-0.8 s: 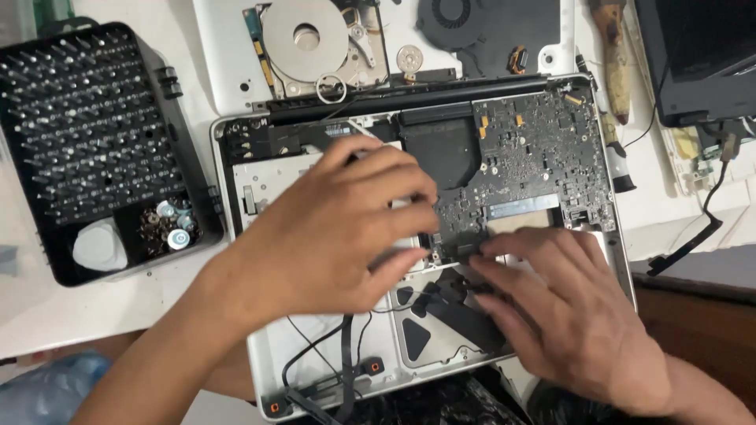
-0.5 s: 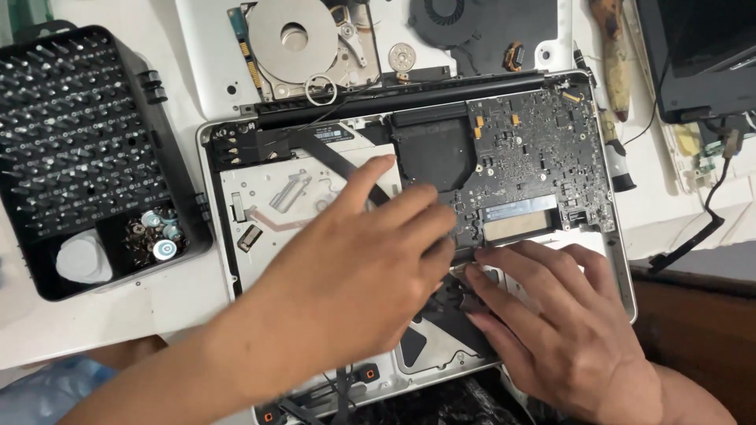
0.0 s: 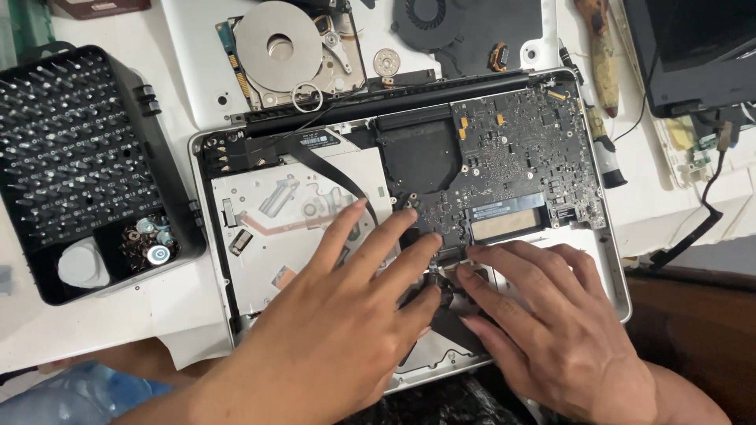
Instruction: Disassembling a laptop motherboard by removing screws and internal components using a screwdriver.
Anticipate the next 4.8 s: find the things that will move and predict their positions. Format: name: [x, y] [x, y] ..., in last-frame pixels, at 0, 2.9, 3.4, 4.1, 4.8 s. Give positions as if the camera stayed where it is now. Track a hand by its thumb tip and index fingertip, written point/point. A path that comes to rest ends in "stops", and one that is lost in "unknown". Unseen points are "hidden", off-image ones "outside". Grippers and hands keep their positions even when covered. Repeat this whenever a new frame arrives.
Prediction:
left hand: [406, 347]/[431, 294] [419, 114]/[396, 101] [422, 125]/[404, 112] stops
right hand: [465, 318]/[463, 275] outside [753, 182]/outside [575, 232]/[598, 73] [570, 231]/[637, 76]

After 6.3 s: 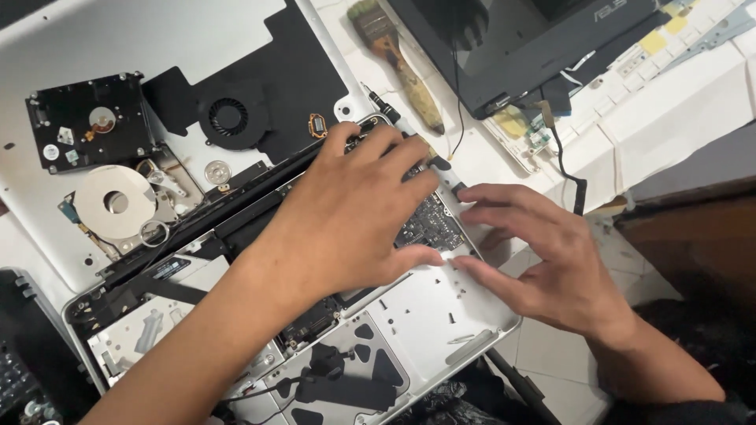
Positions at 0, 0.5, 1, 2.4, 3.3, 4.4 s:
black laptop motherboard: [390, 224] [386, 220] [381, 219] [371, 219] stops
left hand: [440, 263]/[429, 182] [436, 256]/[410, 202] [438, 256]/[409, 205] [395, 261]/[361, 150] [396, 257]/[350, 141] [393, 262]/[346, 136]
right hand: [456, 263]/[459, 223] [454, 255]/[457, 224] [453, 252]/[452, 227] [446, 261]/[449, 223] [445, 263]/[454, 215] [460, 263]/[462, 204]

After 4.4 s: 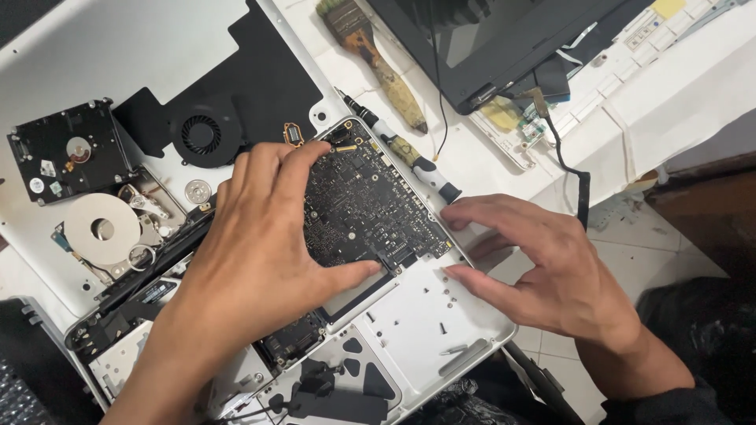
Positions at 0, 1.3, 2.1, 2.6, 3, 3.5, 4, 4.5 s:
left hand: [380, 274]/[322, 145] [382, 276]/[322, 144] [382, 271]/[324, 150] [383, 270]/[328, 152] [383, 268]/[334, 163] [380, 271]/[336, 166] [371, 242]/[312, 146] [280, 254]/[230, 179]
right hand: [446, 275]/[445, 213] [444, 274]/[437, 232] [441, 272]/[435, 236] [445, 272]/[438, 236] [444, 269]/[438, 236] [443, 271]/[438, 238] [431, 273]/[444, 244] [434, 266]/[442, 231]

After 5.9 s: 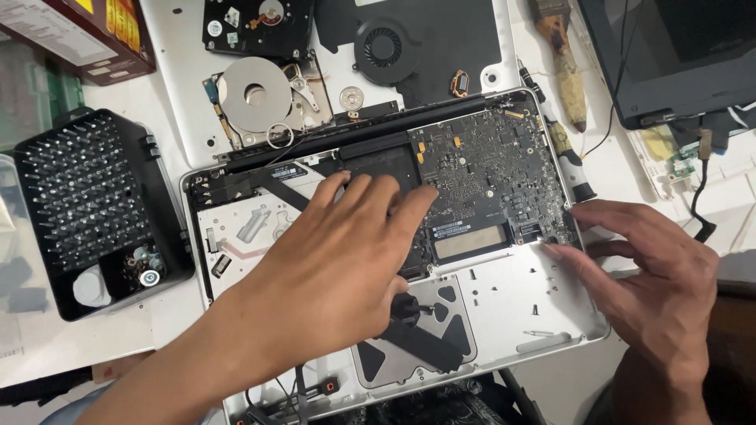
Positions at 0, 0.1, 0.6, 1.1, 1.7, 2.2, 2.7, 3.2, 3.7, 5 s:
black flat ribbon cable: [289, 195] [289, 195] [289, 195] [331, 218] [331, 219] [328, 218] [327, 218] [326, 218] [329, 213] [307, 210]
left hand: [392, 283]/[430, 196] [398, 285]/[429, 195] [365, 292]/[380, 247] [348, 281]/[348, 260] [346, 303]/[342, 258] [344, 308]/[334, 265] [343, 306]/[331, 267] [341, 309]/[333, 269] [341, 303]/[337, 265] unknown
right hand: [549, 255]/[572, 215] [550, 254]/[574, 215] [569, 267]/[581, 195] [414, 296]/[385, 209] [376, 290]/[353, 220] [400, 295]/[357, 211] [402, 292]/[352, 206] [399, 295]/[355, 191] [553, 52]/[561, 11] [573, 175]/[580, 130]

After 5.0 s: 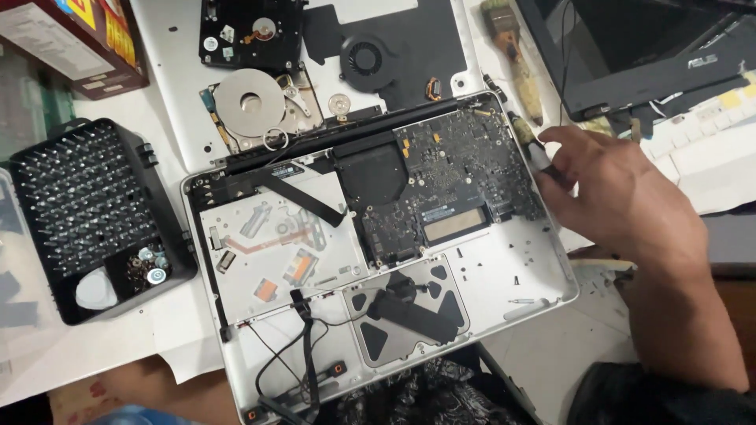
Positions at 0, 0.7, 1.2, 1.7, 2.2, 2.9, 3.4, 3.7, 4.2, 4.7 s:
precision screwdriver with yellow tape: [526, 136] [710, 132] [689, 127] [672, 155] [696, 156] [726, 196] [659, 248] [638, 239] [660, 227] [590, 254]
right hand: [541, 176]/[542, 138] outside outside/[722, 147] outside/[701, 155] outside/[706, 160] [739, 216]/outside [699, 243]/[695, 235] [671, 230]/[668, 229] [701, 222]/[704, 209] [582, 274]/[589, 251]

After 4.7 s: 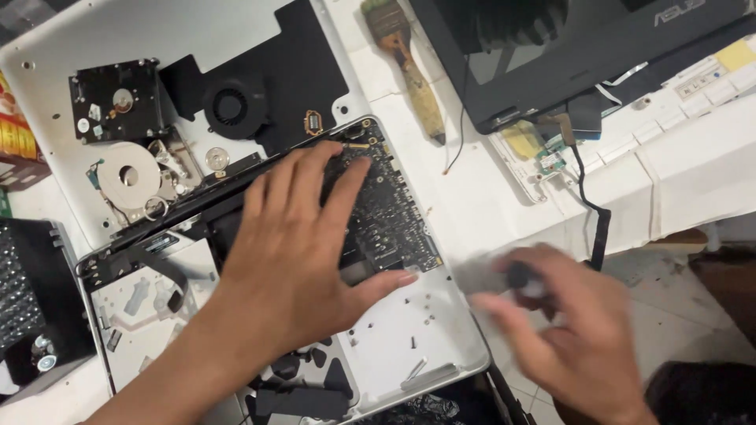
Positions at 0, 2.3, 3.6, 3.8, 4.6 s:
precision screwdriver with yellow tape: [508, 276] [613, 223] [194, 273] [189, 276] [209, 271]
black flat ribbon cable: [168, 270] [168, 270] [246, 263] [251, 258] [257, 273]
left hand: [412, 279]/[360, 159] outside [211, 291]/[230, 288] [218, 287]/[251, 264] [245, 303]/[262, 286]
right hand: [492, 304]/[507, 271] [687, 199]/[645, 216] [160, 263]/[224, 246] [156, 263]/[215, 250] [178, 243]/[238, 260]

